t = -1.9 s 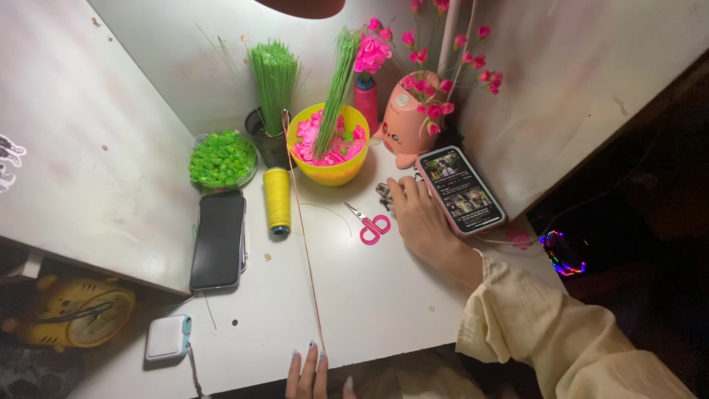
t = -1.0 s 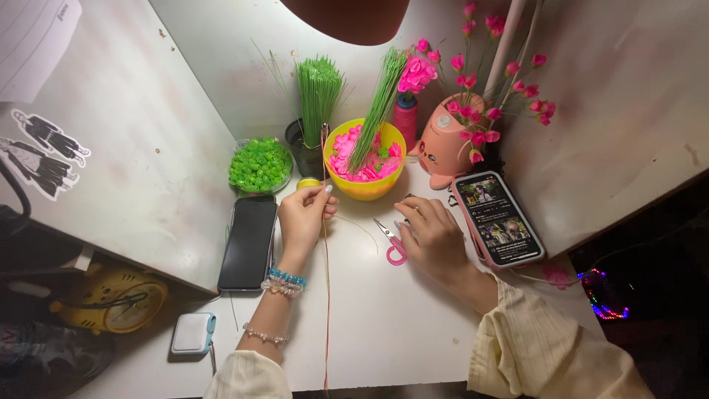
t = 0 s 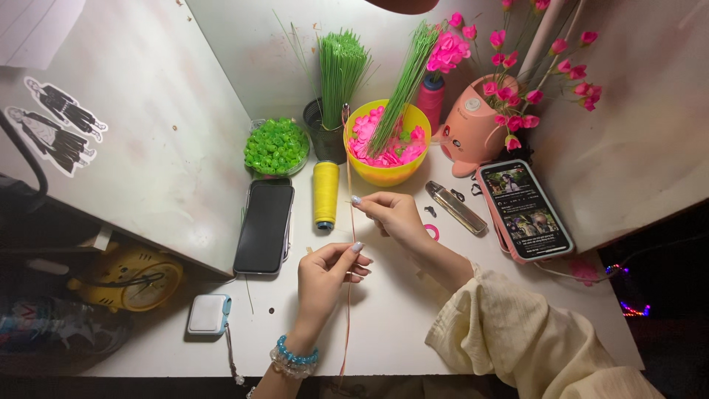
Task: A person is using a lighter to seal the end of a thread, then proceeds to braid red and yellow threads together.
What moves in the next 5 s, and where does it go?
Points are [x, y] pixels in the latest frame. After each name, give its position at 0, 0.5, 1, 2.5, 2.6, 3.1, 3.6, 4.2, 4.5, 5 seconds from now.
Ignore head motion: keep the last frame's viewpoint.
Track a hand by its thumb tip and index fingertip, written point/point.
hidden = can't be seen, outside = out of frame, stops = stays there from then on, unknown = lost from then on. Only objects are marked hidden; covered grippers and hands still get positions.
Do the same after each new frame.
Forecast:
red and yellow threads: [353, 233] [363, 220] [349, 220] [358, 222] [360, 223] [358, 223] [359, 222] [359, 219] stops
left hand: [359, 246]/[362, 248] [364, 233]/[362, 224] [355, 195]/[358, 194] [361, 200]/[366, 198] [360, 200]/[365, 198] [360, 200]/[365, 197] [358, 200]/[365, 197] [363, 207]/[360, 203] [354, 202]/[355, 201] [345, 197]/[349, 201]
right hand: [358, 202]/[356, 203] [369, 207]/[368, 207] [365, 218]/[361, 215] [364, 217]/[360, 215] [364, 215]/[360, 214] [365, 213]/[358, 211] [364, 210]/[357, 209] [365, 211]/[360, 209] [369, 207]/[364, 207] [371, 205]/[366, 205]

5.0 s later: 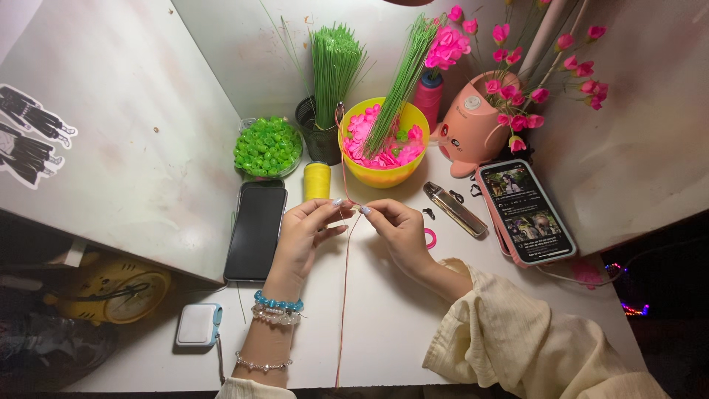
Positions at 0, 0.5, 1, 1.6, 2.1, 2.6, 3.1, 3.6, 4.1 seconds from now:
red and yellow threads: [356, 219] [362, 222] [362, 220] [367, 220] [361, 228] [395, 270] [423, 365] [405, 318] [428, 330]
left hand: [339, 201]/[344, 205] [357, 214]/[357, 211] [361, 234]/[353, 215] [355, 227]/[348, 210] [352, 223]/[344, 209] [296, 228]/[302, 214] [196, 344]/[208, 332] [142, 352]/[157, 336] [203, 382]/[220, 365]
right hand: [367, 210]/[361, 209] [367, 207]/[362, 204] [368, 208]/[363, 205] [376, 204]/[371, 203] [363, 229]/[360, 228] [420, 212]/[415, 217] [527, 283]/[490, 277] [581, 305]/[561, 288] [577, 344]/[564, 319]

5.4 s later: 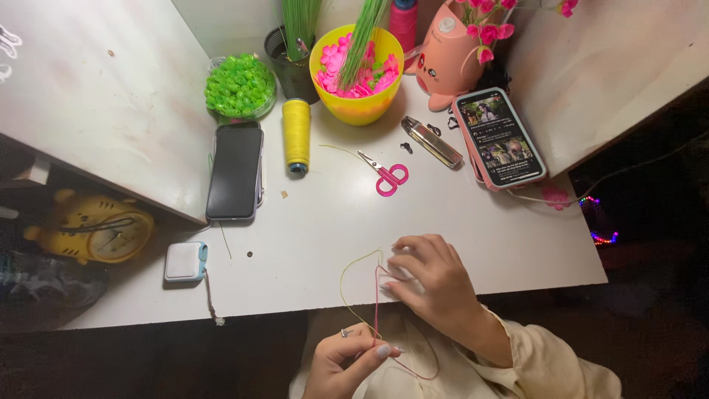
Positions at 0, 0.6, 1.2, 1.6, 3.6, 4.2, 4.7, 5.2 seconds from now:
red and yellow threads: [377, 305] [350, 280] [342, 240] [341, 224] [222, 381] [416, 320] [501, 215] [381, 221]
left hand: [388, 348]/[399, 350] [290, 318]/[305, 316] [346, 224]/[353, 205] [317, 217]/[324, 209] [114, 373]/[97, 384] [109, 384]/[99, 393] [113, 373]/[108, 378] [278, 233]/[278, 201]
right hand: [387, 280]/[394, 268] [416, 251]/[413, 245] [374, 215]/[357, 195] [389, 158]/[381, 143] unknown

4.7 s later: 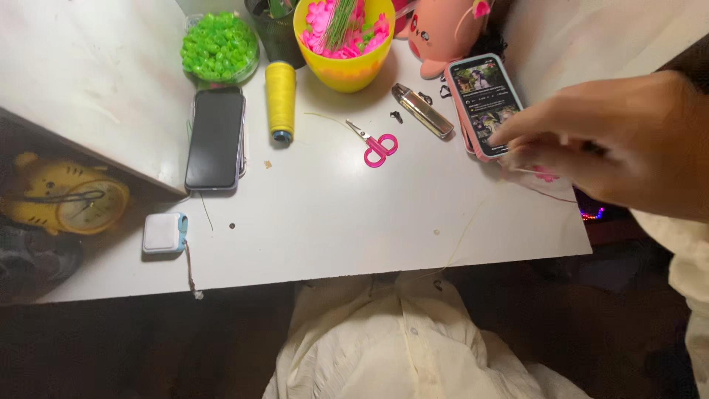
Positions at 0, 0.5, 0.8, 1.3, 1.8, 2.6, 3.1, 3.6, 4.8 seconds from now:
red and yellow threads: [493, 188] [364, 190] [344, 141] [322, 81] [310, 108] [282, 100] [298, 99] stops
black mesh cup of green stems: [277, 28] [277, 28] [277, 28] [277, 28] [277, 28] [284, 51] [283, 53] [289, 66] [289, 63]
yellow bowl of pink petals: [345, 42] [345, 42] [345, 42] [345, 42] [345, 42] [345, 42] [344, 33] [342, 22] [354, 18]
left hand: [94, 352]/[90, 357] [252, 205]/[252, 170] [324, 115]/[324, 92] [302, 53]/[302, 49] [293, 72]/[291, 70] [248, 70]/[251, 75] [279, 66]/[277, 71] [253, 58]/[254, 68] [297, 69]/[288, 67]
right hand: [517, 143]/[502, 132] [321, 155]/[302, 153] [304, 79]/[282, 72] [322, 9]/outside [302, 26]/[295, 12] [272, 32]/[282, 38] [327, 65]/[329, 34] [331, 59]/[329, 18] [298, 60]/[295, 60]

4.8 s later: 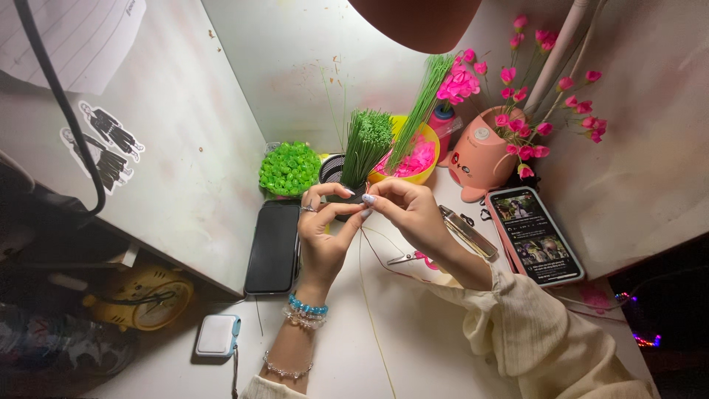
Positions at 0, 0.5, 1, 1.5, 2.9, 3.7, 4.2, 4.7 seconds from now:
red and yellow threads: [362, 231] [360, 228] [348, 228] [347, 228] [367, 250] [374, 247] stops
left hand: [368, 209]/[361, 208] [349, 199]/[349, 199] [331, 193]/[331, 190] [328, 184]/[328, 182] [376, 250]/[351, 232] [374, 256]/[377, 252] [371, 259]/[376, 252] [368, 263]/[377, 259]
right hand: [365, 198]/[363, 196] [369, 195]/[367, 198] [357, 187]/[356, 188] [357, 186]/[356, 184] [394, 249]/[384, 234] [391, 251]/[382, 251] [392, 267]/[385, 270] [396, 264]/[389, 267]

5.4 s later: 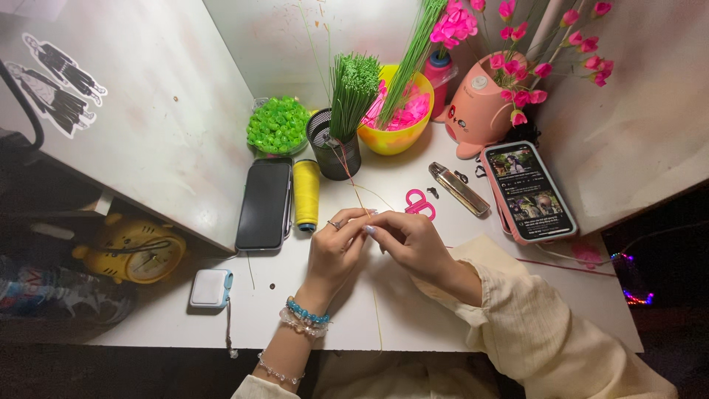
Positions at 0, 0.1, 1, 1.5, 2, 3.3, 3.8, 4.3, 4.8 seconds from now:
red and yellow threads: [362, 208] [361, 209] [351, 206] [347, 204] [348, 204] [361, 210] [365, 206] [360, 207] [362, 201]
left hand: [367, 226]/[377, 220] [360, 220]/[372, 219] [338, 208]/[359, 215] [334, 204]/[357, 218] [337, 201]/[359, 210] [351, 207]/[361, 213] [354, 200]/[370, 196] [354, 199]/[366, 200] [350, 201]/[356, 203]
right hand: [371, 227]/[360, 227] [367, 238]/[357, 231] [365, 215]/[341, 206] [348, 213]/[331, 205] [344, 209]/[340, 209] [386, 178]/[380, 185] [372, 219]/[378, 225] [374, 218]/[378, 227] [411, 174]/[405, 188]

